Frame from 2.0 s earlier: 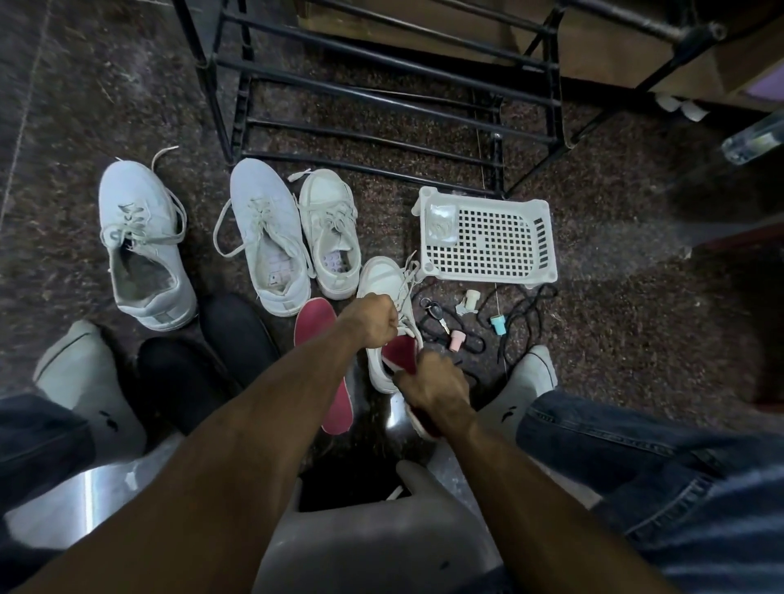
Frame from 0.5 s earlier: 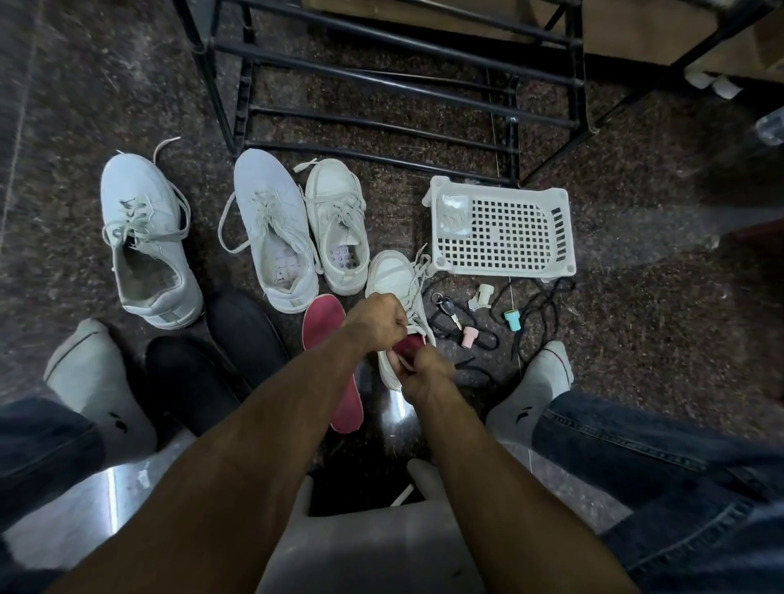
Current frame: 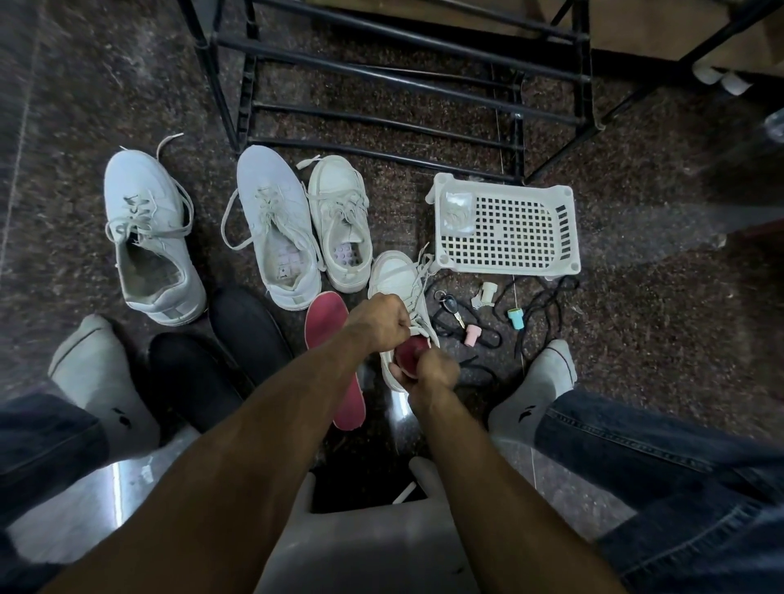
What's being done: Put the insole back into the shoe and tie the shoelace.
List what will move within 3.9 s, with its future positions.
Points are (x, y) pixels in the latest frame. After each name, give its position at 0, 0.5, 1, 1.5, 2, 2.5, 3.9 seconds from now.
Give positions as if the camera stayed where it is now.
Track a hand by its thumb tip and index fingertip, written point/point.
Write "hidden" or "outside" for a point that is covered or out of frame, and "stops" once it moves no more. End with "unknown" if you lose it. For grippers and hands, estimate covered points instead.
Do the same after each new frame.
pink insole: (410, 354) (413, 351) (417, 352) (407, 349) (408, 359) (416, 385) hidden
right hand: (417, 353)/(412, 345) (415, 353)/(406, 344) (413, 362)/(410, 359) (409, 352)/(403, 353) (426, 366)/(430, 362) (443, 391)/(439, 401) (411, 343)/(414, 344)

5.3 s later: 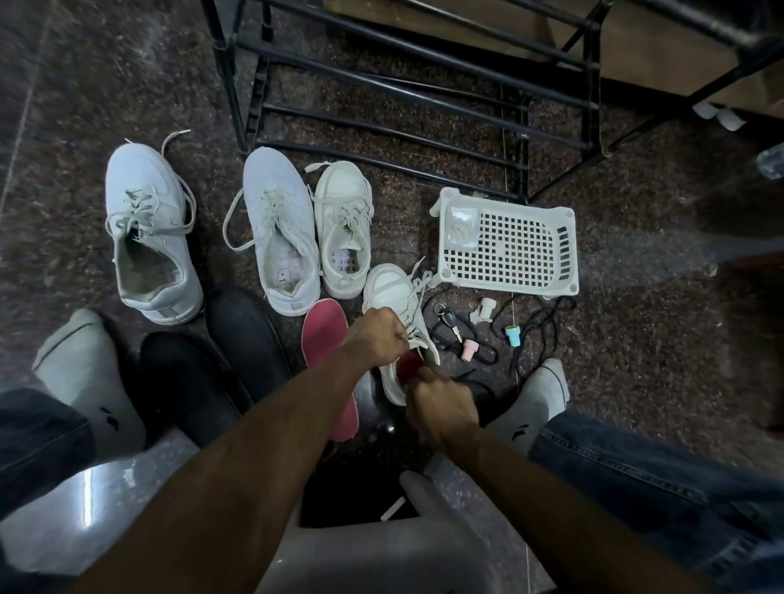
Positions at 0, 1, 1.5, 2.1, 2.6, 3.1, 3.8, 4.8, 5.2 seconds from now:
small cream sneaker: (399, 326) (403, 300) (403, 276) stops
small cream sneaker: (344, 229) (344, 229) (344, 229) (344, 229) (342, 226) (354, 317) (345, 358) (347, 363) (339, 368)
pink insole: (409, 366) (404, 311) stops
pink insole: (330, 365) (330, 365) (332, 371) (365, 359) (388, 335) (410, 313) (370, 341) (376, 350) (367, 345)
left hand: (401, 348)/(407, 349) (326, 343)/(333, 346) (317, 354)/(313, 346) (342, 352)/(340, 349) (336, 302)/(347, 265) (356, 390)/(368, 381) (338, 384)/(323, 375) (343, 390)/(339, 384) (348, 378)/(338, 373)
right hand: (412, 392)/(412, 385) (398, 355)/(404, 348) (372, 396)/(371, 384) (347, 383)/(377, 361) (370, 362)/(398, 335) (377, 357)/(432, 309) (371, 385)/(403, 320) (374, 397)/(403, 332) (373, 392)/(392, 322)

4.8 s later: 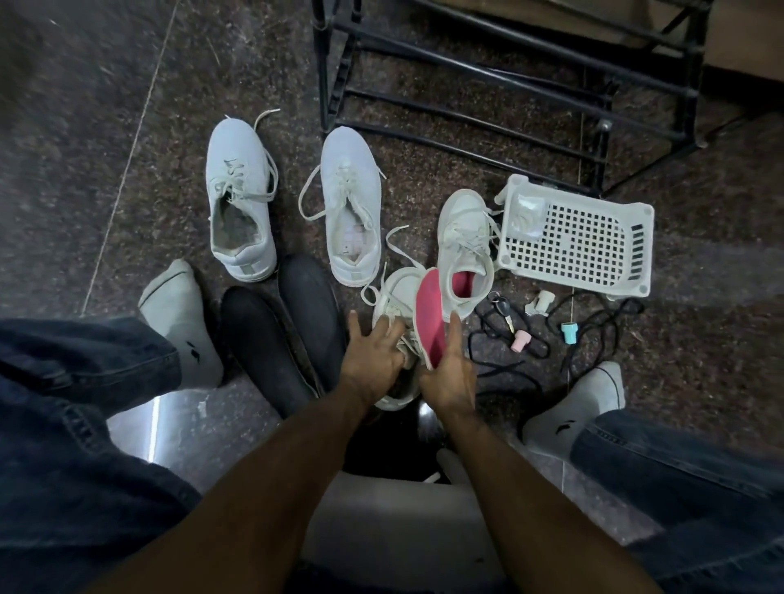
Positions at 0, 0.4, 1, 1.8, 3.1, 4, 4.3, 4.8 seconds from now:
pink insole: (430, 322) (422, 316) (425, 317) (420, 318) (467, 386) (448, 407) (431, 385) (428, 381)
left hand: (394, 358)/(389, 353) (400, 347)/(391, 342) (385, 367)/(384, 357) (390, 364)/(385, 352) (421, 340)/(402, 331) (423, 345)/(405, 342) stops
right hand: (423, 369)/(458, 310) (422, 364)/(448, 299) (406, 360)/(448, 303) (411, 367)/(439, 300) (479, 404)/(492, 369) (458, 419)/(476, 418) (436, 378)/(440, 386) (431, 397)/(439, 393)

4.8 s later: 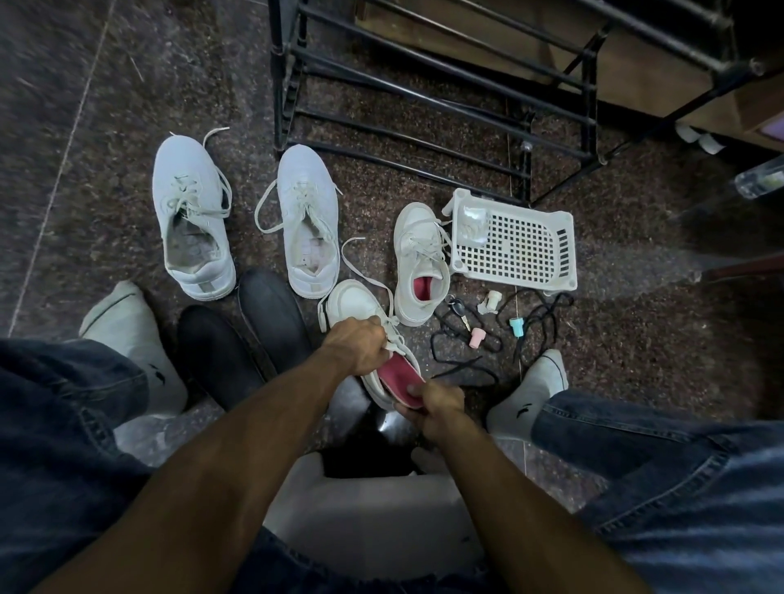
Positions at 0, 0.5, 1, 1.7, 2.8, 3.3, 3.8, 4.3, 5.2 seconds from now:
small cream sneaker: (371, 342) (368, 343) (367, 343) (371, 344) (374, 272) (372, 232) stops
large white sneaker: (309, 220) (309, 220) (309, 220) (309, 220) (309, 220) (309, 220) (309, 220) (309, 220) (297, 303)
pink insole: (401, 380) (390, 373) (389, 377) (395, 374) hidden (376, 260) stops
black insole: (279, 331) (279, 331) (279, 331) (279, 331) (279, 331) (289, 335) (316, 343) (369, 328) (335, 296)
left hand: (387, 348)/(373, 344) (386, 350)/(371, 342) (384, 355)/(370, 340) (387, 350)/(372, 339) (315, 294)/(325, 257) (271, 311)/(251, 299) (293, 341)/(294, 343) (317, 281)/(312, 269) (312, 333)/(295, 327)
right hand: (403, 395)/(412, 390) (382, 366)/(384, 362) (395, 375)/(396, 373) (416, 410)/(396, 386) (369, 315)/(368, 298) (368, 315)/(358, 312) (334, 375)/(350, 339) (358, 361)/(383, 324) (322, 336)/(357, 297)

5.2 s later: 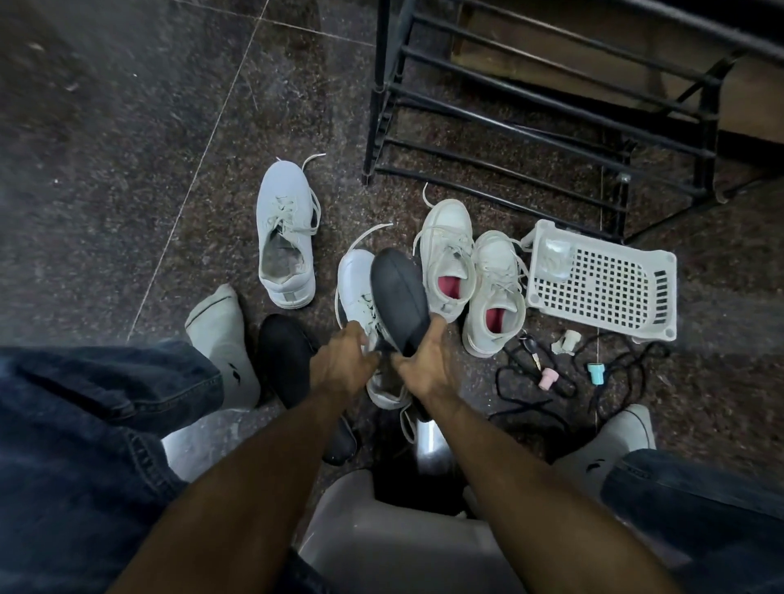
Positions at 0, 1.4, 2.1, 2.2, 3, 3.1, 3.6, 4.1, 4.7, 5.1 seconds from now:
large white sneaker: (366, 321) (376, 323) (377, 325) (377, 325) (382, 323) (380, 324) (380, 323) (381, 327) (388, 338) (388, 340)
black insole: (405, 322) (410, 310) (416, 317) (419, 325) (396, 386) (400, 388) (399, 384) stops
left hand: (378, 352)/(363, 345) (376, 336)/(372, 329) (376, 319)/(370, 322) (378, 320)/(371, 322) (388, 318)/(374, 316) (387, 318)/(373, 317) (387, 322)/(376, 326) (388, 330)/(376, 338) (393, 345)/(380, 350) (393, 346)/(378, 352)
right hand: (387, 357)/(425, 322) (402, 338)/(427, 307) (406, 340)/(433, 311) (415, 351)/(440, 321) (383, 384)/(411, 365) (375, 377)/(411, 359) (401, 384)/(410, 392) (407, 394)/(410, 389) (399, 385)/(402, 386) (422, 438)/(424, 426)

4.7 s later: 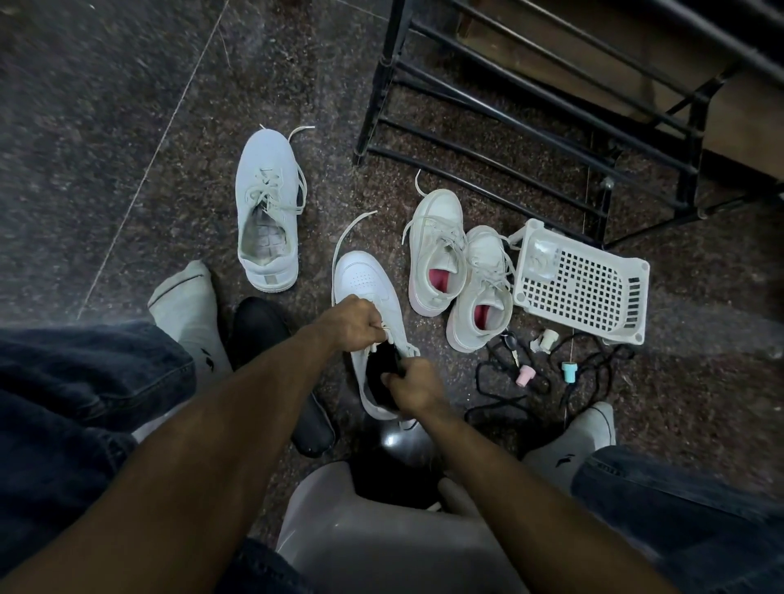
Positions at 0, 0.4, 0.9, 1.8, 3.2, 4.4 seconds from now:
large white sneaker: (375, 328) (375, 330) (373, 330) (377, 240) stops
large white sneaker: (267, 209) (267, 209) (267, 209) (266, 200) (264, 227) (307, 310)
black insole: (383, 372) (386, 372) (384, 371) (384, 279) stops
black insole: (279, 370) (279, 370) (279, 370) (288, 385) (370, 371) (420, 350)
left hand: (381, 336)/(367, 341) (381, 337)/(365, 343) (382, 340)/(372, 345) (288, 268)/(272, 244) (312, 299)/(298, 271) (368, 359)/(357, 364)
right hand: (386, 378)/(388, 379) (407, 433)/(409, 420) (390, 414)/(383, 399) (323, 416)/(332, 403) (421, 379)/(417, 367) (429, 385)/(444, 358)

